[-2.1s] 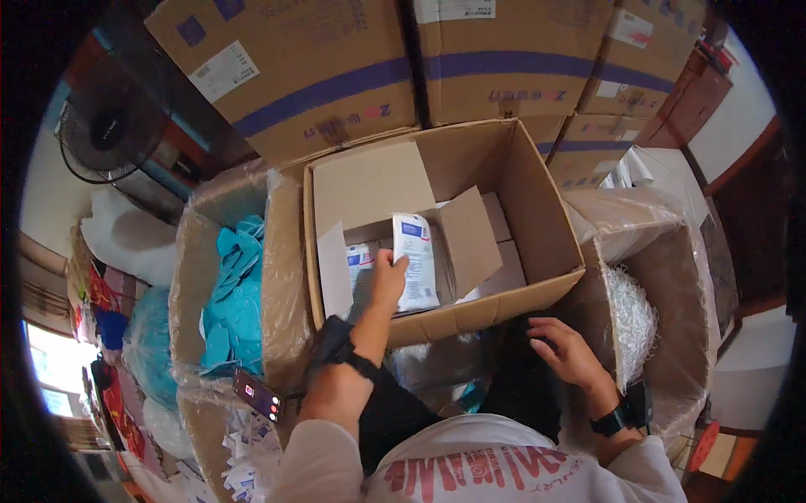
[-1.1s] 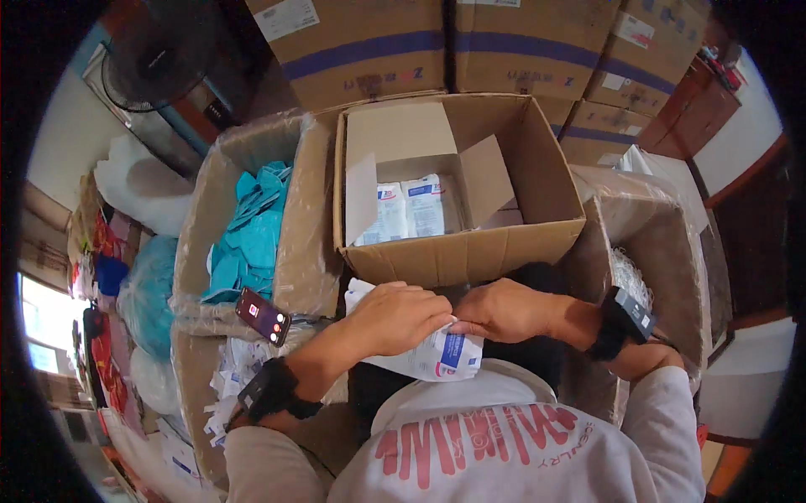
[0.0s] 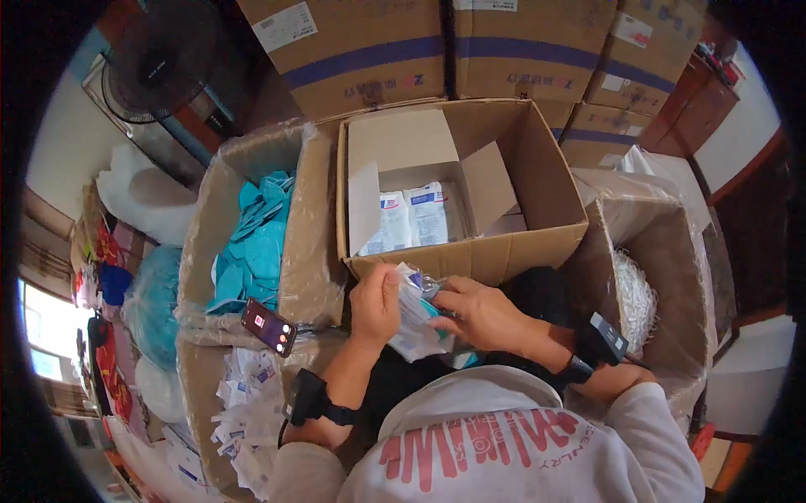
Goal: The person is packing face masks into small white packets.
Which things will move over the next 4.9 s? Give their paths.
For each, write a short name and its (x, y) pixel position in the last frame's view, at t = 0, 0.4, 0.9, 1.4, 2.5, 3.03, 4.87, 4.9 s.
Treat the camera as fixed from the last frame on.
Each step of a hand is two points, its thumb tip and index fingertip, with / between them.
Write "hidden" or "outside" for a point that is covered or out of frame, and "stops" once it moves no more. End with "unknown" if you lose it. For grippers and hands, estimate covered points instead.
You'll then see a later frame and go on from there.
white mask packet: (413, 317) (426, 317) (413, 319) (392, 325) hidden hidden hidden hidden
pair of teal face masks: (431, 311) (544, 278) (491, 351) (455, 298) (479, 303) (472, 277) (409, 289) (408, 289)
left hand: (390, 272)/(393, 270) (350, 271)/(358, 268) (389, 282)/(390, 282) (344, 286)/(349, 283) (431, 267)/(442, 259) (435, 287)/(442, 273) (491, 285)/(492, 270) (493, 287)/(494, 273)
right hand: (434, 327)/(442, 307) (545, 199)/(534, 221) (446, 312)/(439, 305) (472, 257)/(467, 265) (496, 287)/(483, 290) (532, 234)/(512, 235) (453, 308)/(453, 298) (454, 308)/(455, 299)

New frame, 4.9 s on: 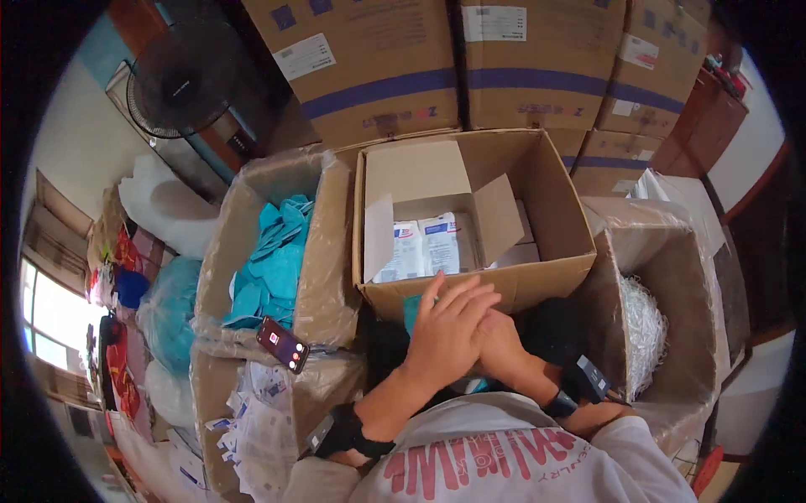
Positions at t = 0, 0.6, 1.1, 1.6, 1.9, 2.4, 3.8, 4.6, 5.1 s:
pair of teal face masks: (416, 317) (425, 382) (428, 385) (404, 373) (379, 401) (424, 417) (391, 429) (413, 415) (426, 406)
white elastic mask straps: hidden hidden hidden (443, 353) (461, 348) (432, 370) (435, 392) (474, 434) (446, 359)
left hand: (493, 318)/(495, 305) (469, 340)/(476, 325) (473, 318)/(473, 320) (432, 310)/(432, 310) (436, 381)/(432, 368) (432, 360)/(447, 354) (449, 407)/(438, 420) (457, 454)/(456, 456) (455, 373)/(452, 362)
right hand: (459, 337)/(459, 328) (439, 347)/(438, 351) (440, 356)/(447, 348) (466, 338)/(460, 348) (500, 324)/(506, 337) (459, 384)/(456, 387) (456, 417)/(452, 413) (559, 432)/(552, 438) (461, 375)/(460, 372)

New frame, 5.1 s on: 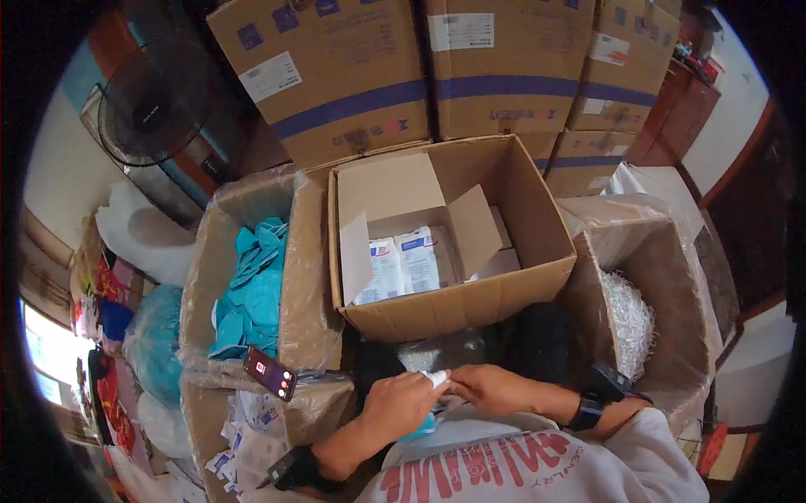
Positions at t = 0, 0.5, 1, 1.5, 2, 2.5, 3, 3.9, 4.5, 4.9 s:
pair of teal face masks: (419, 425) (410, 438) (402, 449) (395, 458) (416, 432) (411, 425) (407, 418) (328, 348) (410, 429) (388, 450)
white elastic mask straps: (435, 377) (438, 428) (434, 422) (425, 419) (438, 384) (452, 435) (392, 370) (399, 351) (431, 391) (422, 416)
left hand: (445, 391)/(441, 379) (453, 441)/(450, 444) (412, 464)/(415, 471) (420, 471)/(420, 474) (442, 390)/(441, 389) (460, 453)/(450, 449) (394, 364)/(402, 375) (265, 285)/(284, 288) (435, 391)/(434, 382) (429, 418)/(426, 425)
right hand: (451, 391)/(450, 388) (473, 448)/(464, 449) (497, 452)/(487, 454) (531, 449)/(517, 446) (448, 401)/(454, 394) (491, 447)/(504, 444) (535, 357)/(532, 368) (435, 374)/(430, 396) (433, 384)/(434, 383) (438, 400)/(433, 392)

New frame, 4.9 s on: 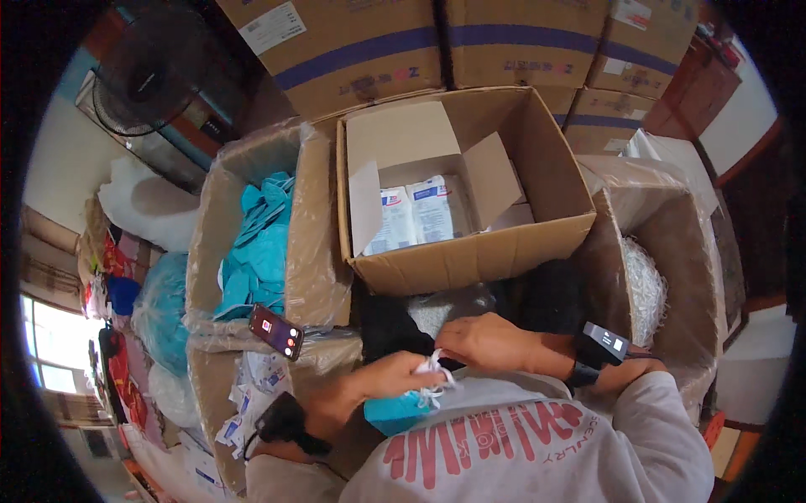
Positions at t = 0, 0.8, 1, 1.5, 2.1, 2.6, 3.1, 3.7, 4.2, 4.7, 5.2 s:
pair of teal face masks: (398, 411) (414, 418) (451, 373) (439, 381) (400, 370) (398, 350) (397, 354) (400, 288) (398, 274) (403, 287) (353, 272)
white elastic mask straps: (435, 375) (460, 375) (469, 387) (436, 392) (415, 323) (436, 302) (418, 326) (436, 305) (440, 273) (403, 280) (455, 314)
left hand: (441, 378)/(438, 385) (473, 386)/(465, 383) (474, 397)/(472, 396) (448, 395)/(451, 406) (408, 301)/(412, 313) (387, 271)/(402, 292) (404, 274)/(403, 276) (361, 207)/(376, 228) (321, 198)/(353, 221) (366, 215)/(384, 238) (291, 244)/(312, 249)
right hand: (452, 358)/(446, 349) (481, 382)/(477, 374) (498, 393)/(498, 387) (624, 341)/(628, 346) (486, 290)/(479, 294) (452, 308)/(441, 310) (424, 343)/(415, 332) (358, 389)/(379, 380) (421, 229)/(409, 253) (395, 288)/(396, 292) (446, 323)/(429, 322)

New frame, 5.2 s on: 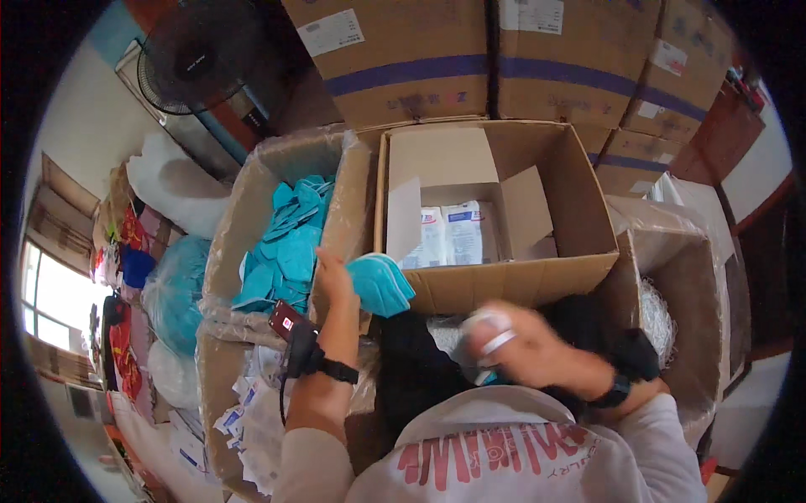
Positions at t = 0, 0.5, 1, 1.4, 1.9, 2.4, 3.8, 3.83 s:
pair of teal face masks: (379, 284) (271, 250) hidden hidden hidden hidden hidden hidden
white mask packet: (463, 234) (463, 234) (463, 234) (462, 239) (463, 231) (484, 206) (454, 391) (453, 392)
small open cardboard box: (456, 211) (456, 211) (456, 211) (441, 208) (439, 207) (440, 196) (453, 217) (453, 217)
left hand: (321, 248)/(340, 256) (232, 223)/(232, 229) (446, 259)/(447, 246) (365, 251)/(354, 234) (362, 257)/(350, 241) (403, 242)/(395, 224) (479, 351)/(473, 354) (477, 350)/(472, 353)
right hand: (484, 342)/(465, 340) (689, 294)/(687, 291) (473, 240)/(475, 236) (474, 239)/(486, 237) (480, 231)/(489, 221) (519, 208)/(511, 205) (491, 364)/(498, 353) (491, 364)/(497, 353)

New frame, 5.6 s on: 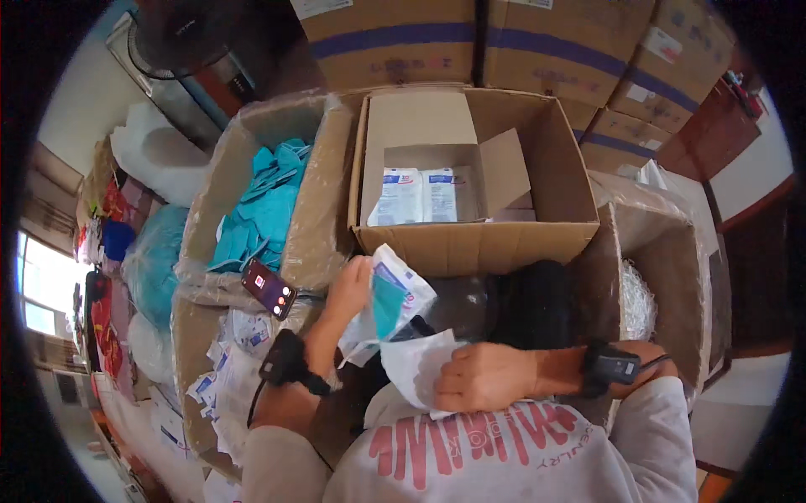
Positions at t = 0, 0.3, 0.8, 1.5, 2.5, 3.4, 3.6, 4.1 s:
white mask packet: (393, 317) (408, 329) (426, 346) (431, 343) (426, 293) (413, 293) (416, 293) (183, 336)
pair of teal face masks: (387, 299) (428, 334) (452, 344) (461, 346) (522, 164) (484, 328) (490, 330) (582, 170)
left hand: (378, 266)/(379, 271) (426, 288)/(419, 287) (448, 288)/(446, 290) (459, 289)/(453, 290) (356, 236)/(360, 237) (410, 249)/(407, 250) (421, 255)/(418, 251) (144, 377)/(147, 375)
right hand: (453, 400)/(455, 385) (447, 302)/(454, 291) (466, 322)/(469, 312) (479, 327)/(485, 317) (574, 179)/(566, 166) (439, 300)/(440, 286) (443, 293)/(448, 282) (604, 176)/(590, 179)

